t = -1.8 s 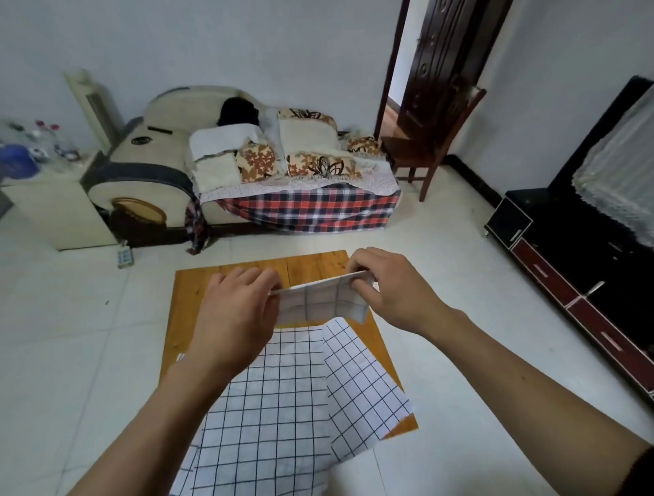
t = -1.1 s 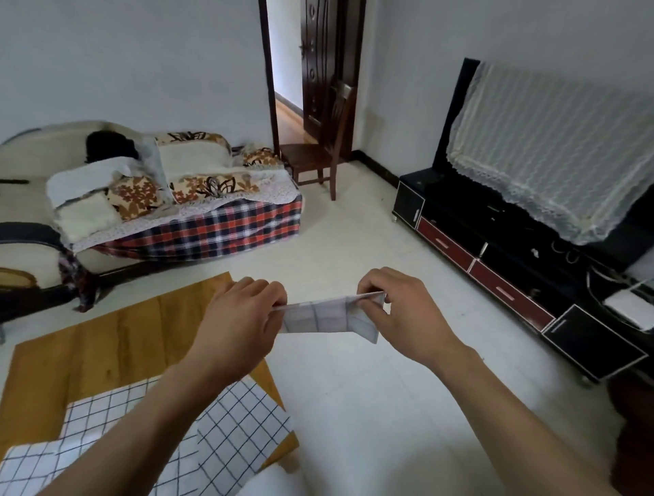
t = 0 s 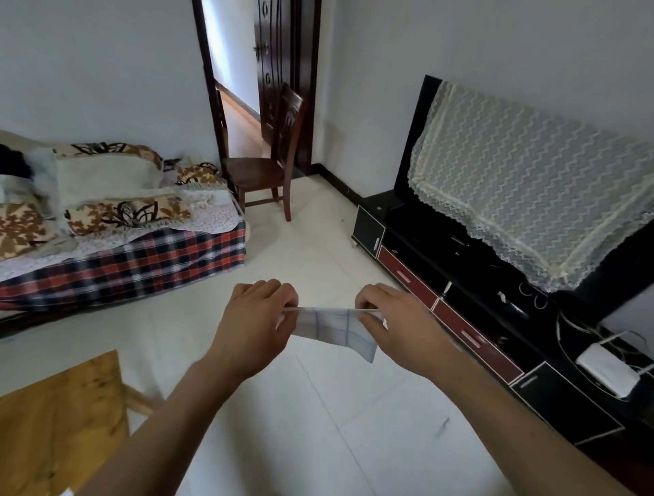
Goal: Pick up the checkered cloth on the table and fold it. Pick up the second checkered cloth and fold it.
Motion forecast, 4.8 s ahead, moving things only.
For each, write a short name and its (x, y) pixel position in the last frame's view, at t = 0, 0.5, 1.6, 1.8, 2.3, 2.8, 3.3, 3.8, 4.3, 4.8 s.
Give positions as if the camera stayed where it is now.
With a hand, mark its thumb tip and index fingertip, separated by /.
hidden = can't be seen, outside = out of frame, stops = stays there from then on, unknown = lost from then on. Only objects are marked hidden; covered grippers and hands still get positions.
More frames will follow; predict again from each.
small folded white checkered cloth: (334, 328) (284, 263) (130, 268) (99, 279) (72, 337) (79, 376) (61, 398) stops
left hand: (290, 313)/(289, 312) (255, 253)/(254, 249) (88, 269)/(88, 267) (59, 286)/(57, 282) (23, 348)/(20, 339) (32, 395)/(30, 392) outside outside (58, 480)/outside outside
right hand: (361, 314)/(361, 313) (303, 229)/(304, 230) (126, 222)/(129, 221) (88, 231)/(90, 230) (38, 289)/(37, 287) (41, 344)/(41, 344) (15, 356)/(2, 365) outside outside outside

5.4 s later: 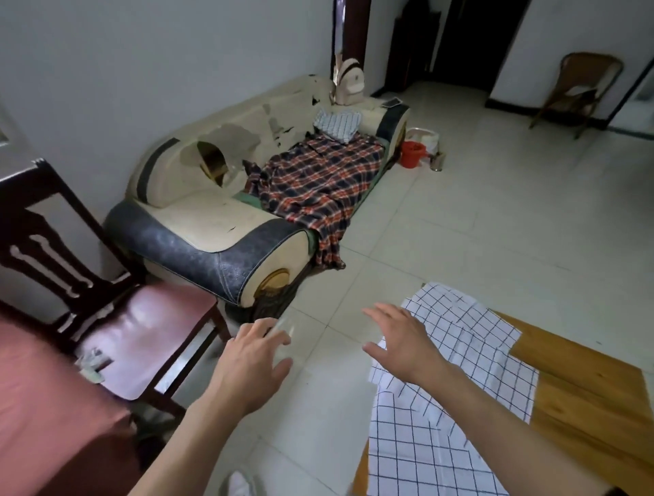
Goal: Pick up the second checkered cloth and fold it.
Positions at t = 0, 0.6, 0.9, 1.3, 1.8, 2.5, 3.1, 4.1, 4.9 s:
white checkered cloth: (465, 378) (465, 378) (465, 378) (465, 378) (465, 378) (465, 378) (455, 370) (456, 349) (460, 371)
left hand: (294, 356)/(294, 337) (323, 263)/(330, 255) (362, 254)/(371, 252) (418, 233)/(426, 234) (425, 252)/(433, 257) (394, 304)/(417, 316) (415, 311)/(415, 312) (447, 286)/(448, 286) (506, 333)/(507, 332)
right hand: (363, 341)/(363, 306) (369, 295)/(383, 272) (405, 302)/(424, 288) (433, 299)/(460, 298) (406, 301)/(431, 314) (393, 336)/(414, 354) (401, 329)/(425, 350) (421, 350)/(421, 349) (494, 408)/(495, 406)

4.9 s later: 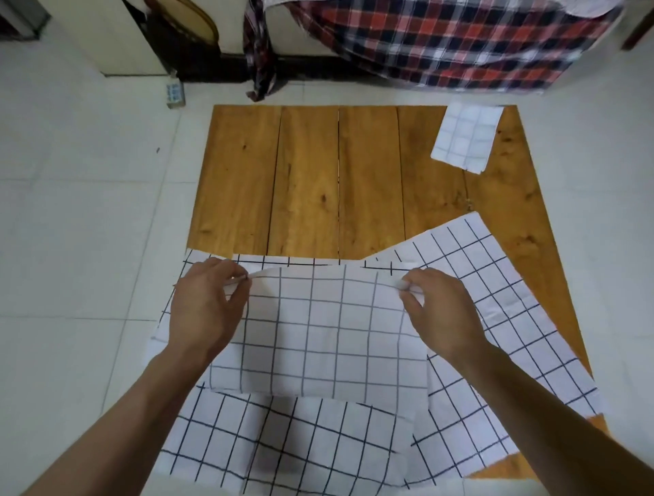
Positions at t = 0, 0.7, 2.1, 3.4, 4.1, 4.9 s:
white checkered cloth: (322, 332) (325, 329) (324, 321) (325, 321) (329, 311) (331, 309)
left hand: (244, 281)/(244, 281) (256, 293)/(256, 274) (291, 394)/(292, 335) (230, 387)/(265, 321) (243, 389)/(268, 344) (280, 359)/(277, 356)
right hand: (402, 291)/(398, 290) (380, 294)/(380, 271) (373, 390)/(378, 328) (331, 380)/(340, 325) (343, 370)/(353, 307) (293, 378)/(296, 352)

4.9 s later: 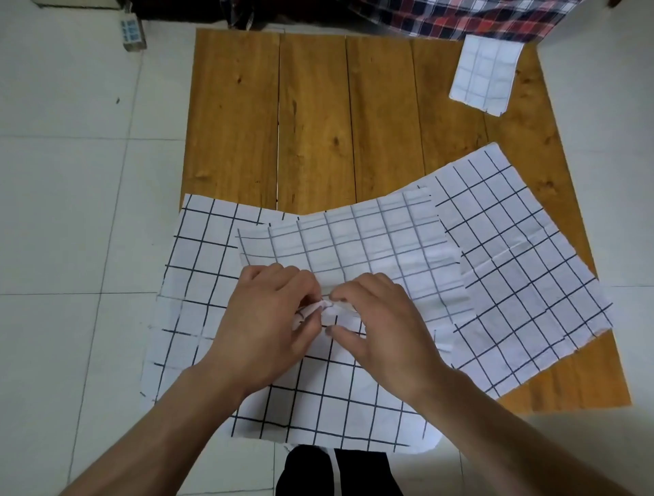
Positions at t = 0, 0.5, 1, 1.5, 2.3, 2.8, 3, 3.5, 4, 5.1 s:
white checkered cloth: (353, 261) (395, 258) (348, 250) (353, 266) (360, 244) (361, 238) (359, 234) (360, 222) stops
left hand: (320, 308)/(315, 305) (290, 290)/(301, 286) (266, 304)/(262, 305) (282, 342)/(289, 329) (299, 309)/(298, 285) (301, 272)/(308, 274) (303, 257)/(298, 257) (306, 261)/(278, 217) (304, 249)/(277, 215) (301, 249)/(308, 243)
right hand: (329, 330)/(331, 302) (404, 321)/(413, 323) (425, 278)/(391, 266) (444, 323)/(407, 309) (423, 309)/(414, 286) (414, 286)/(420, 278) (420, 277)/(428, 273) (423, 256)/(432, 253) (424, 251)/(432, 231) (371, 249)/(376, 213)

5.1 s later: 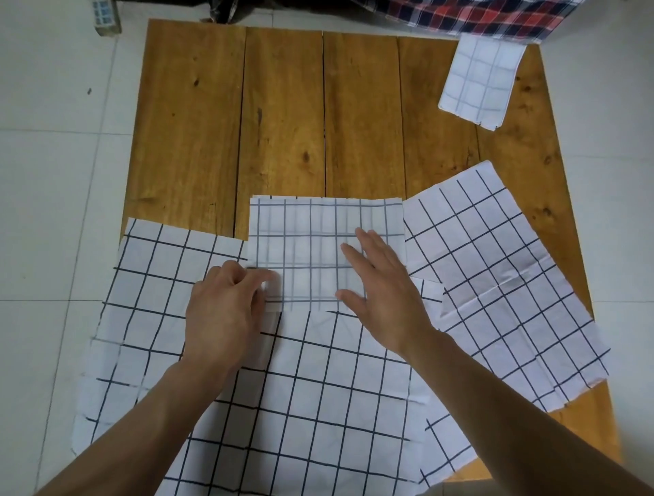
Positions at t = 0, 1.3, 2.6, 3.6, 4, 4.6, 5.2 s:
white checkered cloth: (327, 254) (328, 255) (324, 257) (318, 297) (310, 317) (306, 297) (306, 288)
left hand: (258, 287)/(268, 280) (268, 305)/(274, 265) (265, 308)/(271, 298) (253, 357)/(259, 353) (274, 397)/(277, 370) (259, 330)/(257, 324) (264, 312)/(236, 274)
right hand: (339, 287)/(347, 244) (389, 310)/(389, 209) (348, 307)/(350, 257) (376, 346)/(348, 329) (388, 369)/(362, 332) (364, 327)/(361, 321) (367, 301)/(367, 308)

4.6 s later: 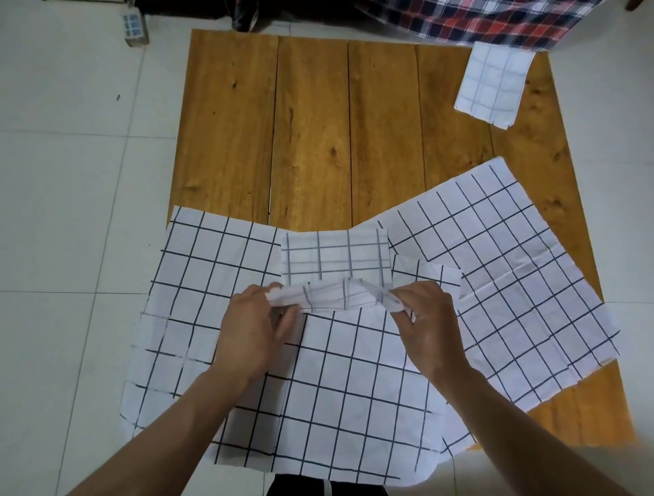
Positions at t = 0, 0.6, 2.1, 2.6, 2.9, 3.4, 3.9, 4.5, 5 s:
white checkered cloth: (335, 276) (336, 268) (330, 267) (333, 262) (338, 266) stops
left hand: (293, 305)/(291, 299) (297, 289)/(273, 253) (290, 284)/(292, 260) (352, 286)/(353, 248) (327, 290)/(319, 240) (312, 304)/(314, 263) (319, 313)/(316, 276) (299, 300)/(311, 275) (293, 262)/(295, 254)
right hand: (388, 305)/(385, 299) (391, 281)/(391, 287) (354, 290)/(361, 229) (356, 292)/(365, 228) (362, 294)/(368, 228) (382, 283)/(379, 228) (385, 273)/(374, 249) (371, 304)/(373, 255) (383, 267)/(378, 261)

